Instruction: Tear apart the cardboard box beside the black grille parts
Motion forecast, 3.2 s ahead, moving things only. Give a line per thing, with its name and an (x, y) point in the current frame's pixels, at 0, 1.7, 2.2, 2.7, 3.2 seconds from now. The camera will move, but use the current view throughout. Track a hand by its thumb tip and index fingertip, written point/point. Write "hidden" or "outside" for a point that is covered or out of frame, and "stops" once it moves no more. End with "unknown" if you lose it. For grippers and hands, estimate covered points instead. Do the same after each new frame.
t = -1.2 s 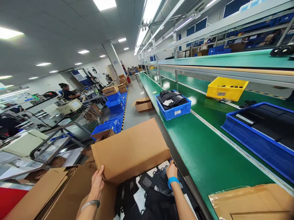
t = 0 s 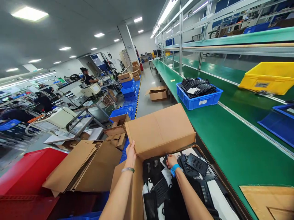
brown cardboard box section: (156, 133) (132, 133) (130, 136) (129, 140) (132, 141)
small box cutter: (167, 157) (145, 162) (145, 164) (143, 163) (143, 173)
left hand: (134, 141)/(134, 140) (124, 146)/(126, 146) (121, 148)/(122, 148) (120, 148)/(124, 148) (134, 159)/(131, 159)
right hand: (163, 155)/(162, 158) (146, 166)/(145, 166) (146, 168)/(146, 167) (144, 167)/(145, 168) (143, 174)/(145, 176)

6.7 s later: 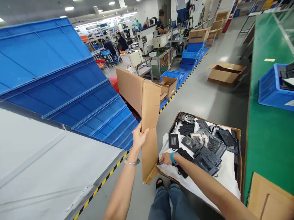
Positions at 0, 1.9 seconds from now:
brown cardboard box section: (147, 109) (89, 144)
left hand: (147, 130)/(144, 120) (117, 168)/(110, 170)

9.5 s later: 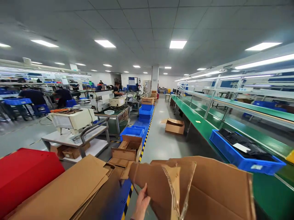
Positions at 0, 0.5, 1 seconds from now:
brown cardboard box section: hidden (171, 139) (181, 116)

